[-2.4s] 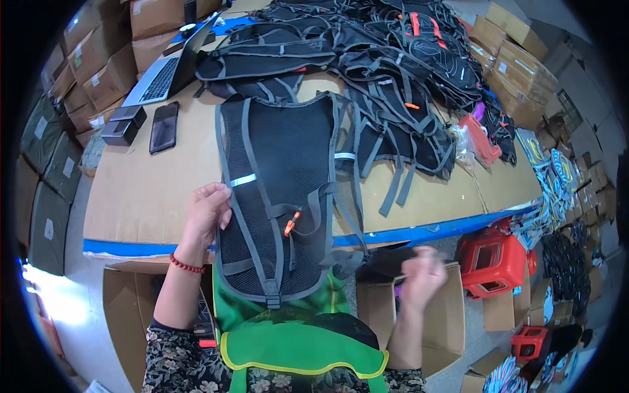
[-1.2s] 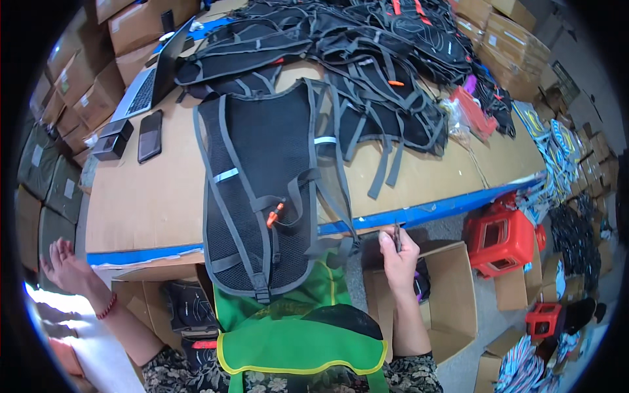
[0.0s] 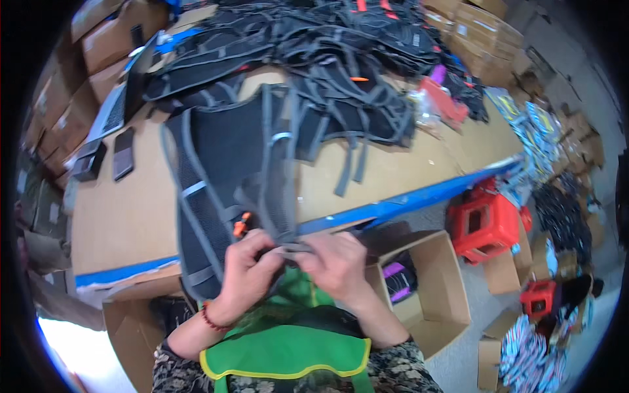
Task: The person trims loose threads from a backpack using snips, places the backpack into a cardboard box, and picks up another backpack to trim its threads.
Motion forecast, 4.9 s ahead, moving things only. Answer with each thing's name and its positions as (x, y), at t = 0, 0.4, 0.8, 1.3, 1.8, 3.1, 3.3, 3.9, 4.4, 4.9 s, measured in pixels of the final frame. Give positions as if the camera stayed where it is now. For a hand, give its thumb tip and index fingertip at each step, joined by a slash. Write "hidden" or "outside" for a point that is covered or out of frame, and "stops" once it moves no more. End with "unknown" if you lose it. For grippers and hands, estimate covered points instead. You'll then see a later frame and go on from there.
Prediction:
black backpack with gray straps: (234, 187) (224, 186) (216, 192) (211, 191) (205, 197) (207, 201) (207, 202) (205, 200) (198, 196) (227, 201)
small metal thread snips: hidden (505, 260) (301, 221) (235, 206) (250, 204) (258, 234) (256, 239) (257, 235) (318, 185) (338, 197)
left hand: (281, 254)/(274, 257) (209, 226)/(227, 215) (197, 220)/(207, 216) (200, 224)/(205, 211) (208, 229)/(218, 228) (219, 233)/(231, 233) (214, 230)/(230, 232) (210, 230)/(229, 236) (261, 307)/(276, 267) (176, 201)/(167, 181)
right hand: (295, 257)/(309, 244) (484, 234)/(476, 232) (279, 219)/(279, 200) (222, 213)/(234, 208) (243, 211)/(251, 199) (257, 240)/(270, 230) (257, 246)/(272, 235) (258, 243)/(274, 236) (309, 194)/(309, 190) (324, 196)/(321, 188)

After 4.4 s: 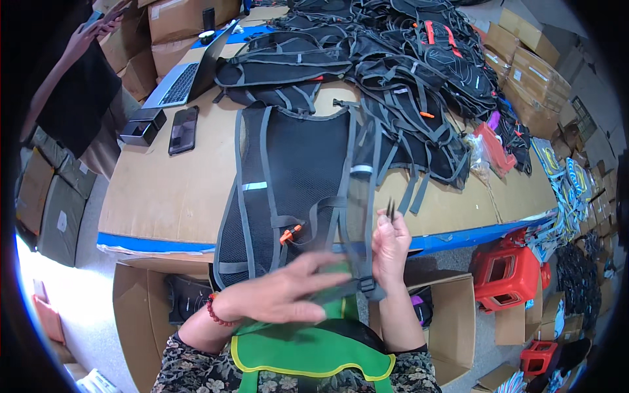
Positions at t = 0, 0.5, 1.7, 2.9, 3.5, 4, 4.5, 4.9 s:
black backpack with gray straps: (295, 196) (298, 205) (286, 231) (284, 239) (285, 260) (275, 255) (277, 60) (295, 183)
small metal thread snips: (390, 211) (399, 225) (393, 208) (393, 242) (396, 263) (410, 231) (516, 75) (394, 208)
left hand: (324, 313)/(344, 278) (246, 191)/(236, 168) (236, 271)/(245, 269) (210, 212)/(222, 191) (207, 288)/(213, 272) (178, 240)/(185, 238) (117, 72)/(151, 52) (241, 243)/(249, 229)
right hand: (381, 218)/(380, 214) (388, 221)/(385, 213) (378, 213)/(387, 193) (372, 255)/(371, 240) (383, 269)/(375, 262) (383, 247)/(396, 240) (479, 75)/(473, 65) (378, 216)/(376, 213)

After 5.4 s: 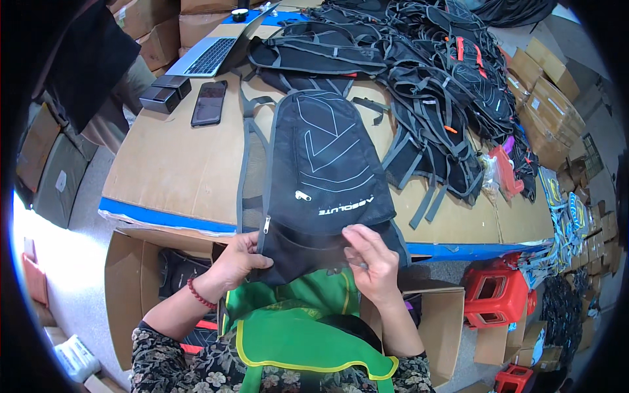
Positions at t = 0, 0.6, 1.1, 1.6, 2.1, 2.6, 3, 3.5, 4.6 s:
black backpack with gray straps: (322, 182) (332, 178) (333, 188) (331, 184) (338, 193) (342, 200) (344, 202) (344, 205) (342, 196)
small metal thread snips: (356, 261) (348, 276) (349, 270) (348, 292) (348, 312) (349, 324) (346, 327) (344, 327) (377, 253)
left hand: (270, 264)/(281, 245) (304, 248)/(322, 222) (289, 182)/(292, 187) (322, 266)/(333, 244) (313, 287)/(309, 276) (302, 254)/(317, 218) unknown
right hand: (352, 251)/(348, 231) (349, 269)/(345, 250) (351, 269)/(349, 251) (353, 272)/(351, 256) (347, 289)/(347, 280) (349, 298)/(349, 293) (352, 304)/(350, 296) (345, 316)/(347, 299) (377, 250)/(380, 239)

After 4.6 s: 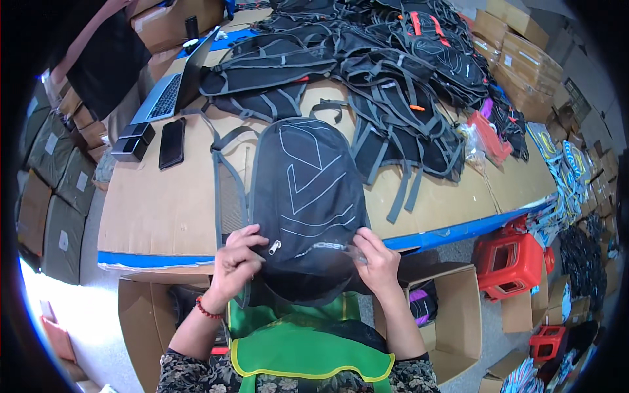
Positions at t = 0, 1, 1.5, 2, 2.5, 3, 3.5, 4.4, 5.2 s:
black backpack with gray straps: (307, 206) (294, 203) (281, 206) (282, 177) (289, 207) (282, 206) (349, 116) (296, 175) (293, 179)
small metal thread snips: (358, 255) (363, 251) (365, 254) (391, 209) (403, 278) (433, 228) hidden hidden (385, 182)
left hand: (256, 267)/(261, 263) (241, 147)/(243, 125) (215, 144)/(212, 120) (214, 89)/(214, 76) (192, 259)/(193, 244) (229, 249)/(240, 235) unknown
right hand: (357, 252)/(358, 241) (362, 246)/(362, 238) (353, 260)/(364, 250) (375, 217)/(376, 217) (394, 275)/(400, 259) (408, 231)/(417, 217) unknown

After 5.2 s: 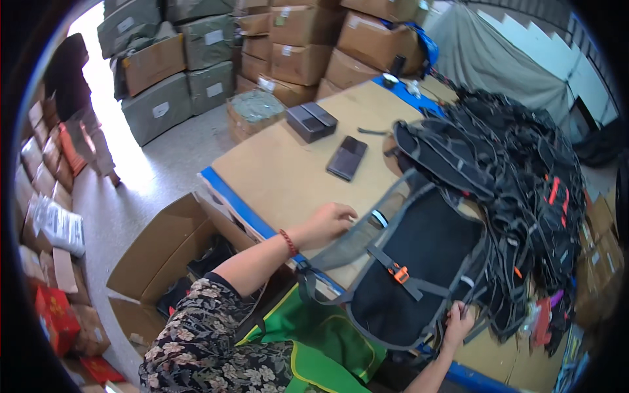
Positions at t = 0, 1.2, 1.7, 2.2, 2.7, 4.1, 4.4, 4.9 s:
left hand: (350, 226)/(353, 219) (363, 239)/(368, 232) (350, 310)/(367, 299) (314, 348)/(326, 347) (313, 274)/(334, 263) (348, 227)/(357, 225) (307, 258)/(318, 249) (300, 309)/(325, 270)

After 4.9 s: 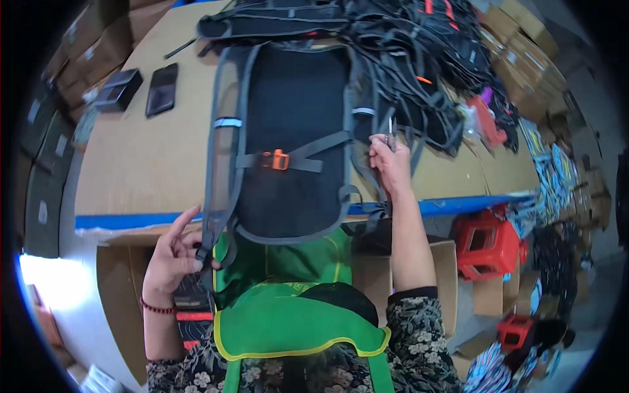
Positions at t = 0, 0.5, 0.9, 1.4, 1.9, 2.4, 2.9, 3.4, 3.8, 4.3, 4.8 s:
black backpack with gray straps: (293, 145) (301, 145) (294, 139) (327, 143) (312, 145) (298, 138) (297, 141) (297, 145) (295, 146) (291, 140) (291, 156)
small metal thread snips: (391, 136) (414, 212) (384, 219) (391, 228) (350, 249) (366, 207) (378, 170) (377, 175) (375, 194) (351, 240) (336, 270)
left hand: (203, 269)/(199, 208) (226, 255)/(230, 222) (268, 260)/(275, 242) (365, 202)/(363, 191) (352, 210)/(357, 217) (323, 217)/(330, 220) (325, 245)/(326, 250) (305, 220)/(305, 222) (313, 178)/(315, 163) (341, 144)/(341, 143) (325, 147)/(329, 140)
right hand: (377, 140)/(372, 141) (400, 212)/(398, 211) (371, 214)/(380, 208) (386, 220)/(400, 209) (347, 234)/(359, 216) (352, 221)/(357, 212) (361, 165)/(351, 170) (354, 184)/(351, 182) (352, 204)/(346, 201) (333, 247)/(331, 241) (326, 279)/(326, 275)

